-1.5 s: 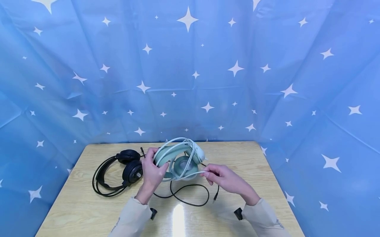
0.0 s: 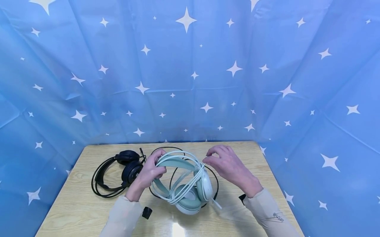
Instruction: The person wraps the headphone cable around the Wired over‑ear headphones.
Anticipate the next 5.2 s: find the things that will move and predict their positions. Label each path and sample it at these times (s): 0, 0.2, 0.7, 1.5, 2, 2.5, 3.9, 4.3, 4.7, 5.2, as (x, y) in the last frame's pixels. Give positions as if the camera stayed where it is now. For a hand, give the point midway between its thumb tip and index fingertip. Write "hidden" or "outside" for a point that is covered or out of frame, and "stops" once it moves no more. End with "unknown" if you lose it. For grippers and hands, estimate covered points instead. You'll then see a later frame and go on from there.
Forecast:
mint green and white headset: (184, 182) (184, 183) (183, 183) (186, 178) (187, 181) (186, 178) (212, 165) (228, 160) (234, 161) (233, 162)
left hand: (171, 166) (170, 166) (170, 166) (178, 161) (179, 160) (182, 156) (174, 167) (164, 176) stops
right hand: (211, 164) (210, 164) (207, 164) (202, 161) (201, 164) (203, 167) (232, 158) (247, 155) (250, 156) (248, 161)

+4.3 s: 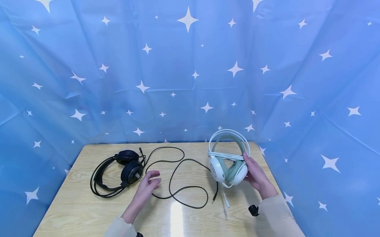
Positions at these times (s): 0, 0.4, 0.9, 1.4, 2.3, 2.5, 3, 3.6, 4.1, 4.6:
left hand: (164, 176) (161, 176) (161, 176) (163, 179) (162, 180) (161, 177) (148, 173) (121, 167) (105, 167) (100, 178)
right hand: (247, 156) (250, 157) (248, 162) (245, 163) (264, 162) (266, 160) (245, 167) (219, 179) (216, 183) (215, 185)

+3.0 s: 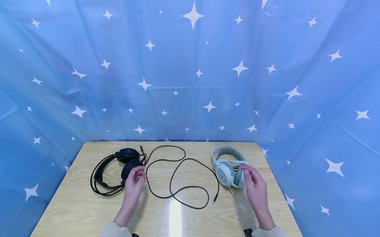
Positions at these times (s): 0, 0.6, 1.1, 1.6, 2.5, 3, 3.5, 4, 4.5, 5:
black wired headset: (117, 170) (117, 170) (117, 170) (118, 171) (121, 168) (125, 166) (129, 164) (137, 159) (157, 167) (174, 173)
left hand: (149, 172) (122, 165) (105, 165) (100, 175) (102, 169) (109, 167) (111, 160) (125, 147) (153, 147) (176, 154)
right hand: (248, 168) (220, 180) (218, 184) (216, 186) (216, 187) (211, 189) (213, 189) (213, 185) (193, 165) (183, 157)

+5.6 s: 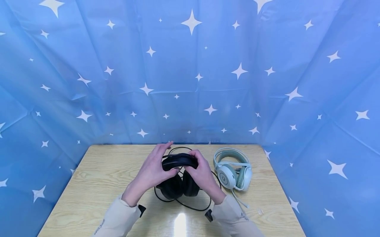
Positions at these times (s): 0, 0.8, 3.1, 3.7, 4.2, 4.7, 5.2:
black wired headset: (179, 176) (178, 178) (161, 158) (153, 149) (153, 151) (161, 158) (167, 164)
left hand: (180, 156) (176, 165) (133, 148) (126, 146) (132, 145) (142, 148) (151, 154)
right hand: (189, 161) (187, 165) (199, 162) (208, 175) (206, 176) (194, 188) (197, 177)

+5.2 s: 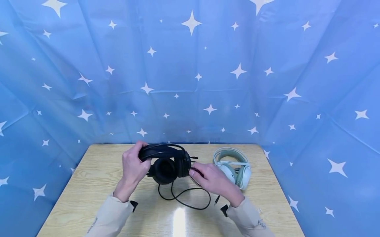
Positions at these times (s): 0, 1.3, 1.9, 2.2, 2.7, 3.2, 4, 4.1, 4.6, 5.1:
black wired headset: (167, 163) (165, 193) (164, 173) (155, 154) (156, 153) (148, 147) (163, 160) (165, 163) (167, 165) (168, 169)
left hand: (151, 152) (150, 162) (146, 155) (134, 147) (130, 146) (124, 145) (146, 148) (148, 149) (155, 153) (156, 156)
right hand: (197, 176) (201, 173) (212, 162) (212, 167) (204, 155) (207, 167) (194, 182) (193, 182) (202, 178) (197, 175)

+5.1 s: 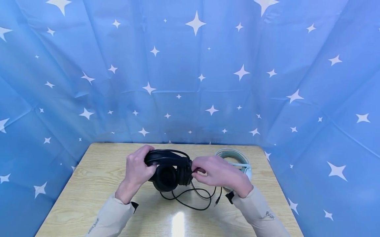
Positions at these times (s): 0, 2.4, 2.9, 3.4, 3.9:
black wired headset: (169, 169) (183, 153) (182, 148) (180, 147) (180, 149)
left hand: (158, 156) (154, 150) (157, 150) (157, 147) (160, 147)
right hand: (198, 175) (187, 161) (188, 172) (181, 174) (178, 179)

